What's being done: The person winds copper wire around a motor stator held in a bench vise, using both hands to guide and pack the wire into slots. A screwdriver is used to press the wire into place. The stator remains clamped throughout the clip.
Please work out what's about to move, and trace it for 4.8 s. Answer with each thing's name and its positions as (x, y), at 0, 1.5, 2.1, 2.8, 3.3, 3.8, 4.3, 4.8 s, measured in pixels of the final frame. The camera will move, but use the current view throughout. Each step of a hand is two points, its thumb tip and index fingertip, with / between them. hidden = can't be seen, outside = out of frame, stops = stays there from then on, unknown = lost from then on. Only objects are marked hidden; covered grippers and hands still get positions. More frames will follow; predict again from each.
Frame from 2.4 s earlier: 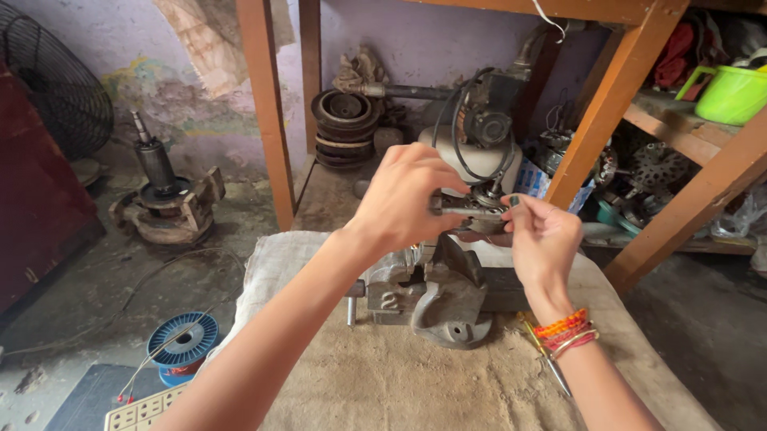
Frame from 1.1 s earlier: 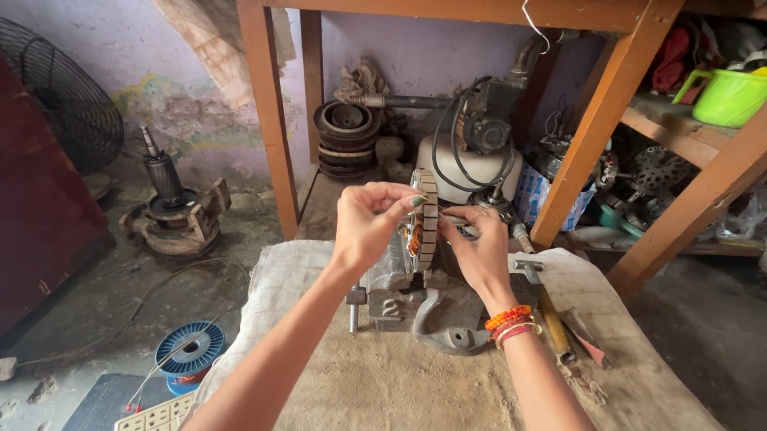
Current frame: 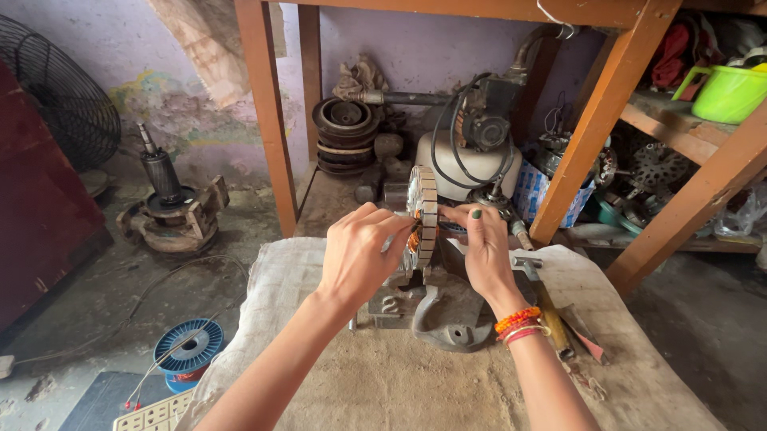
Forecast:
thin copper wire: (419, 223) (467, 210) (465, 211) (432, 198) (402, 224) (413, 235) (446, 226) (464, 206)
left hand: (406, 230)/(409, 220) (461, 204)/(461, 201) (464, 201)/(463, 198) (416, 196)/(421, 183) (387, 227)/(389, 224) (401, 238)/(398, 240) (407, 229)/(404, 229) (415, 210)/(414, 195)
right hand: (476, 209)/(443, 209) (468, 209)/(462, 219) (447, 215)/(455, 209) (441, 214)/(451, 207) (443, 232)/(444, 208) (430, 267)/(425, 233) (474, 232)/(470, 220) (492, 209)/(492, 204)

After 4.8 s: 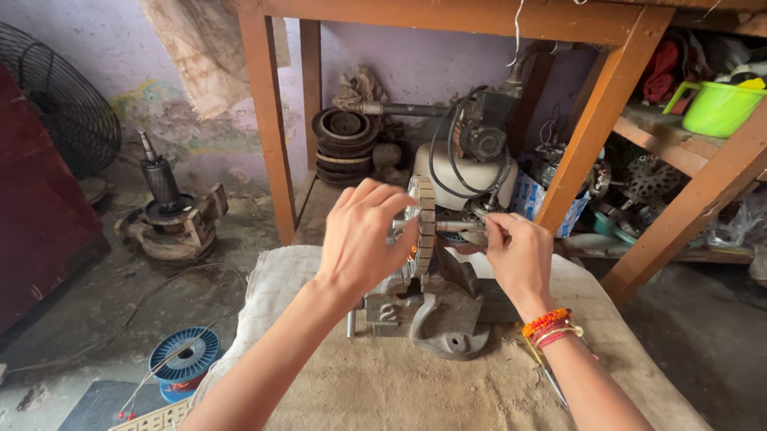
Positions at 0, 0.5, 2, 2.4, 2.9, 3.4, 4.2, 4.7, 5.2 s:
thin copper wire: (461, 215) (460, 196) (428, 238) (410, 234) (428, 239) (441, 283) (427, 263) (491, 371) (491, 371)
left hand: (414, 219)/(412, 204) (446, 200)/(447, 204) (399, 234)/(398, 226) (398, 240)/(404, 228) (398, 242)/(402, 234) (370, 287)/(363, 258) (366, 298)/(360, 275) stops
right hand: (489, 219)/(488, 213) (464, 221)/(475, 189) (452, 246)/(444, 236) (463, 236)/(451, 221) (477, 243)/(469, 238) (465, 287)/(452, 294) (432, 275)/(432, 255) (472, 295)/(458, 268) (538, 373)/(549, 378)

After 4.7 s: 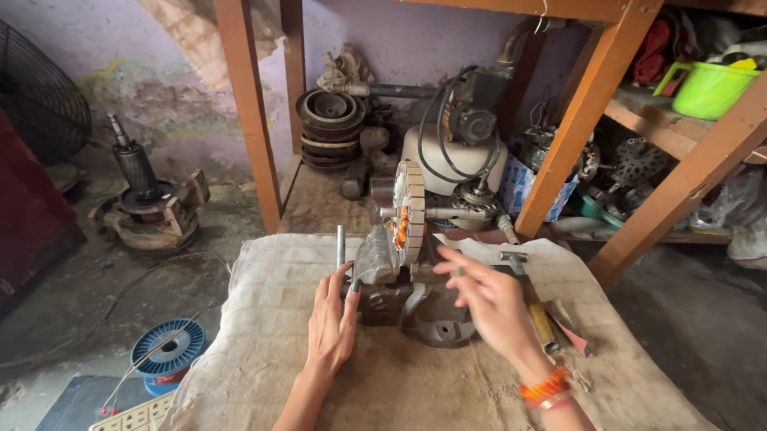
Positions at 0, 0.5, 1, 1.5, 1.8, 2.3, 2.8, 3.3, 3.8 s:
yellow-handled screwdriver: (525, 340) (525, 343) (565, 293) (632, 390) (622, 422) (585, 362) (480, 247) (478, 237) (522, 240)
left hand: (353, 289)/(347, 263) (354, 289)/(348, 264) (357, 298)/(348, 269) (360, 306)/(351, 275) (369, 314)/(357, 280) (362, 308)/(355, 277) (388, 185)/(394, 172) (407, 191)/(405, 182) (407, 196)/(403, 181)
right hand: (461, 281)/(448, 254) (525, 354)/(536, 359) (551, 338)/(555, 337) (555, 353)/(561, 349) (582, 365)/(583, 355) (543, 289)/(539, 281) (454, 202)/(446, 213) (456, 191)/(449, 187) (451, 208)/(441, 196)

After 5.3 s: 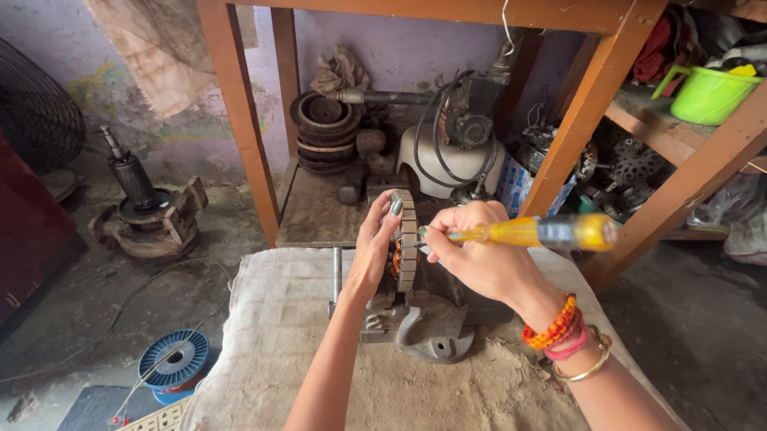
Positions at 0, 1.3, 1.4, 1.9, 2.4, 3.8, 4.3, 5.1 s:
yellow-handled screwdriver: (509, 233) (540, 245) (535, 242) (530, 234) (539, 281) (505, 175) stops
right hand: (427, 228)/(434, 245) (439, 235)/(435, 256) (437, 234)/(433, 253) (434, 225)/(431, 249) (450, 247)/(435, 261) (423, 228)/(422, 236) stops

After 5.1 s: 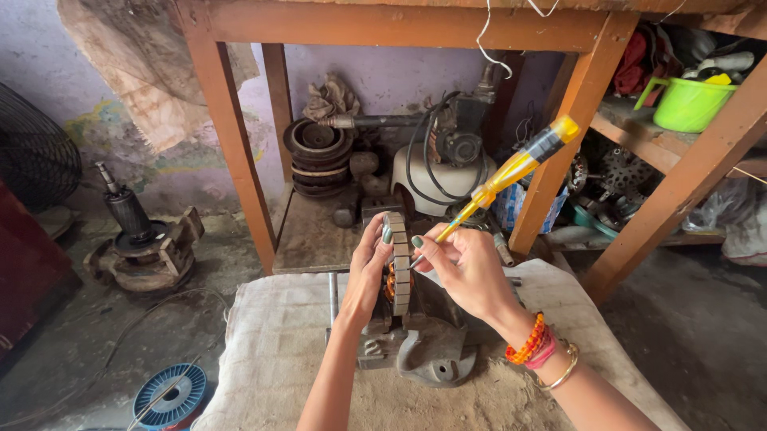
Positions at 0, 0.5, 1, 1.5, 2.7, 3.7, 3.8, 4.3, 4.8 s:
yellow-handled screwdriver: (495, 186) (532, 207) (524, 228) (536, 217) (532, 237) (538, 249) (536, 243) (531, 232) (537, 239)
left hand: (389, 236)/(385, 213) (391, 238)/(390, 214) (393, 253)/(385, 213) (381, 270)/(390, 211) (405, 257)/(388, 212) stops
right hand: (422, 244)/(420, 251) (440, 244)/(432, 249) (428, 254)/(416, 254) (450, 230)/(436, 238) (449, 241)/(437, 249) (439, 253)/(429, 257) (441, 252)/(430, 255) (441, 248)/(431, 251) (454, 247)/(439, 253)

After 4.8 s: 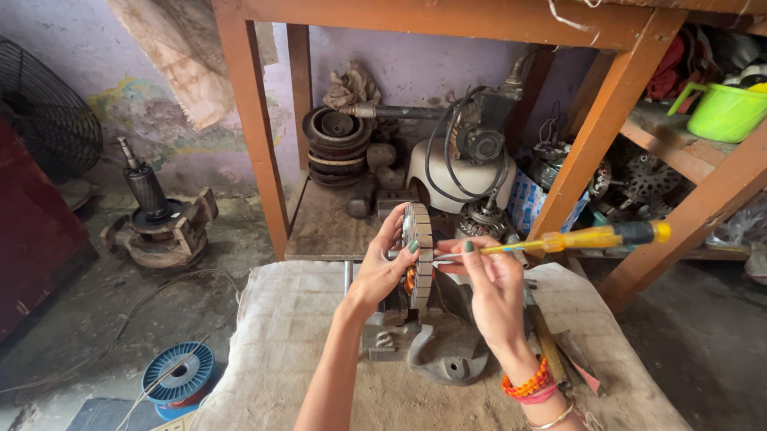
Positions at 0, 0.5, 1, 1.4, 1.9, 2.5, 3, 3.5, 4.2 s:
yellow-handled screwdriver: (557, 242) (566, 248) (577, 248) (513, 313) (470, 285) (324, 307) (305, 304) (303, 284) (372, 170)
left hand: (422, 249)/(406, 201) (421, 250)/(406, 204) (414, 239)/(407, 203) (412, 233)/(411, 204) (416, 234)/(415, 206) (420, 244)/(414, 205) (420, 242)/(415, 203) (419, 227)/(413, 189) (416, 214)/(409, 181)
right hand: (470, 244)/(455, 250) (468, 248)/(454, 254) (473, 245)/(456, 247) (429, 265)/(430, 263) (425, 259)/(428, 260) (397, 287)/(397, 266) (390, 284)/(388, 265) (383, 263)/(386, 255) (406, 221)/(409, 224)

